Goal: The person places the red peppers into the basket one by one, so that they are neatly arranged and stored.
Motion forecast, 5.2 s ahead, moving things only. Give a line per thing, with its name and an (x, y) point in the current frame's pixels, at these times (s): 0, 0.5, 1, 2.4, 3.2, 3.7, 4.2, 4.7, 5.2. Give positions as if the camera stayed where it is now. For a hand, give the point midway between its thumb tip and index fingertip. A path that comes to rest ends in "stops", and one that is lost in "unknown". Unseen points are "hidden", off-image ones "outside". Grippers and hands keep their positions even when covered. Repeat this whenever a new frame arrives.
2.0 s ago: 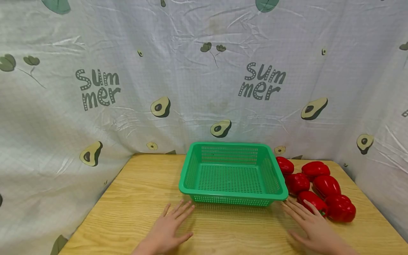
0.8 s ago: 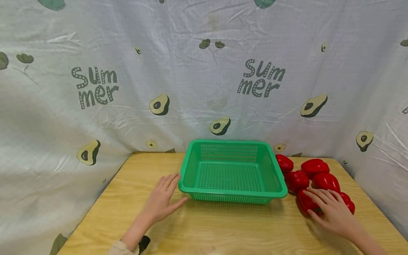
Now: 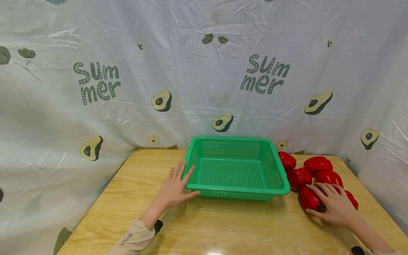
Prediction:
red bell pepper: (312, 199) (311, 201) (311, 200) (313, 197) (307, 187) (300, 176) (290, 164) (277, 156) (268, 151)
right hand: (303, 199) (303, 204) (302, 204) (303, 199) (294, 190) (287, 182) (277, 166) (268, 158) (260, 151)

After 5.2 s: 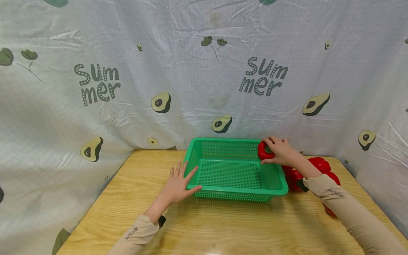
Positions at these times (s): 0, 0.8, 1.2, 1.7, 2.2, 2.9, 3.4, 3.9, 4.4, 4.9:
red bell pepper: (266, 152) (260, 149) (258, 151) (257, 152) (255, 156) stops
right hand: (259, 152) (251, 151) (250, 154) (249, 155) (247, 159) (247, 159) (250, 157) (259, 161) (275, 168) (289, 170)

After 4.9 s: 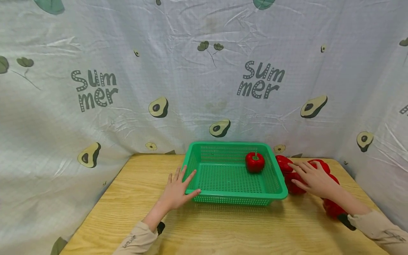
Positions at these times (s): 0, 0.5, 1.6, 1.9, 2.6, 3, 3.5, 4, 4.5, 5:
right hand: (288, 173) (293, 177) (290, 185) (291, 182) (295, 181) (295, 188) (298, 186) (295, 185) (295, 183) (291, 178)

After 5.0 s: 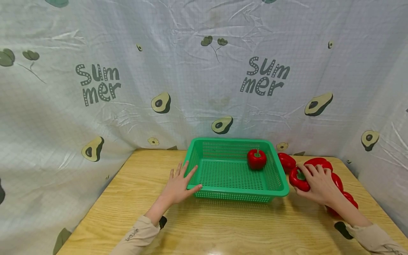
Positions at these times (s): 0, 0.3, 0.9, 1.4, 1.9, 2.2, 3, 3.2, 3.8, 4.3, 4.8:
red bell pepper: (300, 178) (298, 176) (294, 168) (285, 167) (277, 166) (274, 166) (267, 169) (266, 169) (264, 170) (262, 170) (260, 171)
right hand: (292, 176) (290, 174) (287, 166) (278, 165) (269, 164) (266, 164) (258, 169) (258, 169) (256, 171) stops

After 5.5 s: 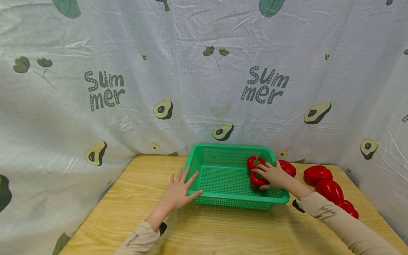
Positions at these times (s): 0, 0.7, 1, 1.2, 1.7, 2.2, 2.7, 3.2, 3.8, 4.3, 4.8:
red bell pepper: (346, 210) (346, 210) (346, 210) (346, 210) (346, 210) (346, 210) (339, 211) (339, 212) (337, 213) (332, 208) (326, 202)
right hand: (254, 179) (257, 178) (265, 180) (271, 182) (289, 187) (311, 198) (320, 212) (326, 217) (325, 214) (318, 208) (317, 201)

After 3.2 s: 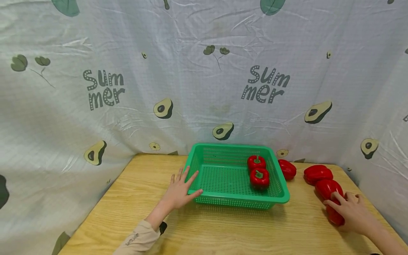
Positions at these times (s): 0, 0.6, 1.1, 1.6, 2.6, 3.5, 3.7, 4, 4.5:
red bell pepper: (339, 212) (338, 213) (333, 207) (327, 202) (309, 189) (296, 175) (292, 173) (286, 172) (272, 165)
right hand: (326, 217) (325, 214) (318, 208) (317, 200) (298, 187) (283, 173) (279, 172) (273, 171) (258, 167)

